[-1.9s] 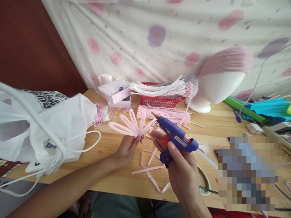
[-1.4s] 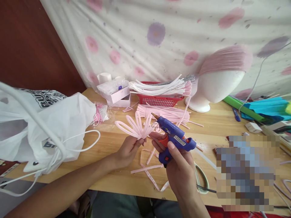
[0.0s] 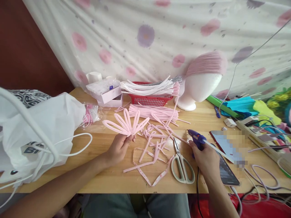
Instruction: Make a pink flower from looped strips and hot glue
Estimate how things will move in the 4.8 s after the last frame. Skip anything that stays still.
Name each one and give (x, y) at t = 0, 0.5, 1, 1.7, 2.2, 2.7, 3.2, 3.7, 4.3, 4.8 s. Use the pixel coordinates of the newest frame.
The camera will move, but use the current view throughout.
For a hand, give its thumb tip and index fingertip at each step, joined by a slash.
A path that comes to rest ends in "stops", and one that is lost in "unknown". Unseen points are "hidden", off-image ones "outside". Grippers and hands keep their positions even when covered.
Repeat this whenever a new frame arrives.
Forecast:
pink looped-strip flower: (127, 127) (127, 126) (134, 135) (134, 136) (133, 134) (133, 133) (130, 132) (130, 135) (130, 133) (130, 132)
left hand: (132, 134)/(133, 142) (132, 135)/(134, 141) (138, 145)/(135, 156) (136, 147)/(142, 153) (136, 144)/(145, 146) (137, 142)/(147, 144) (130, 141)/(131, 149) (131, 144)/(132, 152) (130, 144)/(131, 151) (129, 143)/(131, 150)
right hand: (191, 140)/(192, 142) (205, 169)/(206, 163) (142, 153)/(141, 145) (139, 148)/(137, 148) (140, 146)/(137, 146) (140, 144)/(138, 143) (160, 144)/(157, 144) (131, 117)/(131, 119) (138, 114)/(138, 118) (137, 113)/(137, 118)

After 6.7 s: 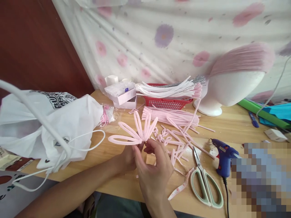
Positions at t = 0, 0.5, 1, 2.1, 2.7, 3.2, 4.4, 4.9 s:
pink looped-strip flower: (139, 132) (138, 135) (140, 136) (140, 136) (139, 134) (140, 134) (134, 126) (135, 126)
pink looped petal: (173, 157) (173, 157) (173, 157) (173, 157) hidden hidden (172, 158) (181, 143)
straight pink strip: (152, 174) (152, 174) (152, 174) (152, 174) (152, 174) (152, 174) (151, 174) (163, 188)
left hand: (142, 140)/(143, 147) (148, 147)/(148, 146) (147, 146)/(148, 151) (147, 148)/(152, 151) (143, 144)/(147, 151) (143, 143)/(145, 151) (138, 135)/(141, 143) (140, 135)/(141, 144)
right hand: (140, 143)/(146, 141) (144, 144)/(143, 143) (145, 145)/(144, 145) (144, 147)/(144, 145) (159, 137)/(153, 137) (161, 132)/(155, 136) (171, 162)/(175, 172) (178, 155)/(180, 150)

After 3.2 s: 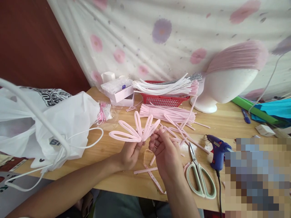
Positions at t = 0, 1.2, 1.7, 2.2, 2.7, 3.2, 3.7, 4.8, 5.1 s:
pink looped-strip flower: (138, 131) (132, 123) (133, 123) (133, 124) (133, 124) (134, 124) (136, 127) (133, 122) (133, 122)
pink looped petal: hidden (169, 154) (178, 140) (173, 161) (163, 158) (156, 157) (151, 146) (148, 141) (148, 143)
straight pink strip: (147, 170) (149, 170) (160, 183) (149, 143) (153, 166) (159, 161) (157, 155) hidden hidden
left hand: (140, 141)/(142, 149) (136, 132)/(138, 140) (137, 133)/(138, 142) (137, 133)/(138, 143) (138, 133)/(138, 143) (138, 133)/(139, 143) (141, 137)/(143, 146) (138, 130)/(138, 139) (137, 131)/(139, 140)
right hand: (159, 129)/(153, 134) (168, 158)/(171, 168) (175, 151)/(177, 147) (164, 145)/(165, 143) (165, 143)/(165, 145) (164, 143)/(165, 139) (161, 140)/(164, 138) (161, 148)/(160, 147) (157, 150)/(159, 147)

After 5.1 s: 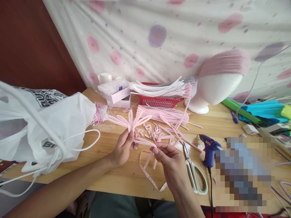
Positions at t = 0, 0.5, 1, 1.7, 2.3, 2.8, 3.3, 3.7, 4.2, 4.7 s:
pink looped-strip flower: (130, 122) (129, 122) (131, 127) (134, 128) (135, 128) stops
pink looped petal: (145, 142) (158, 132) (147, 128) (156, 129) (152, 129) (154, 133) (153, 132) (153, 133) (155, 135) (153, 132)
straight pink strip: hidden (148, 145) (146, 142) (144, 138) hidden hidden hidden hidden hidden hidden
left hand: (133, 131)/(135, 140) (133, 130)/(136, 139) (137, 136)/(143, 142) (139, 137)/(139, 147) (140, 137)/(140, 149) (140, 139)/(145, 147) (141, 141)/(150, 138) (140, 140)/(151, 140) (141, 140)/(149, 141) (141, 139)/(147, 143)
right hand: (153, 149)/(154, 146) (158, 145)/(161, 144) (141, 139)/(140, 137) (151, 132)/(152, 142) (142, 139)/(142, 141) (141, 139)/(139, 141) (142, 140)/(139, 141) stops

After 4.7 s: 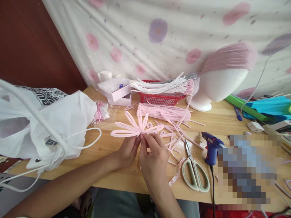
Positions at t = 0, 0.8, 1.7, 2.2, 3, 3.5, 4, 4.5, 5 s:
pink looped-strip flower: (137, 127) (131, 117) (133, 117) (135, 117) stops
blue hot glue gun: (212, 145) (212, 145) (213, 143) (197, 142) (164, 139) (164, 138) (164, 139) (165, 138) (166, 138)
pink looped petal: (154, 130) (142, 117) (142, 116) (144, 117) (146, 118) stops
straight pink strip: hidden (159, 141) (182, 169) (178, 173) (167, 185) (167, 185) (169, 189) stops
left hand: (142, 136)/(148, 140) (137, 125)/(138, 129) (139, 127)/(140, 130) (140, 127)/(141, 133) (140, 127)/(140, 135) (140, 128)/(140, 136) stops
right hand: (145, 137)/(139, 140) (158, 147)/(157, 152) (203, 145)/(206, 153) unknown

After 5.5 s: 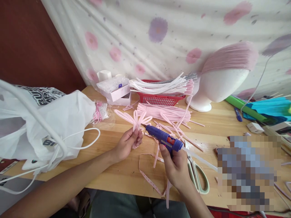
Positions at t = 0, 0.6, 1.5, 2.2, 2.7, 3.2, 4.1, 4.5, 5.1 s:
pink looped-strip flower: (135, 119) (135, 119) (135, 119) (135, 119) (135, 119) (129, 117) stops
blue hot glue gun: (165, 139) (163, 142) (163, 142) (165, 141) (178, 144) (224, 146) (210, 148) stops
pink looped petal: (146, 120) (147, 120) (147, 120) (147, 120) (146, 120) (139, 115) (142, 118) (142, 119) (141, 116)
straight pink strip: (168, 191) (168, 192) (168, 193) (168, 193) (169, 186) (199, 187) (199, 187) (195, 192) (159, 138)
left hand: (139, 129)/(139, 138) (139, 129)/(139, 138) (139, 129)/(138, 138) (139, 129)/(139, 139) (139, 128)/(138, 138) (135, 126)/(135, 134) (138, 128)/(136, 136) stops
right hand: (161, 146)/(158, 141) (159, 148)/(158, 149) (159, 148)/(159, 150) (160, 147)/(159, 150) (172, 150)/(169, 146) (210, 147)/(208, 151) (208, 174)/(207, 172) (204, 167)/(201, 166) (161, 133)/(164, 131)

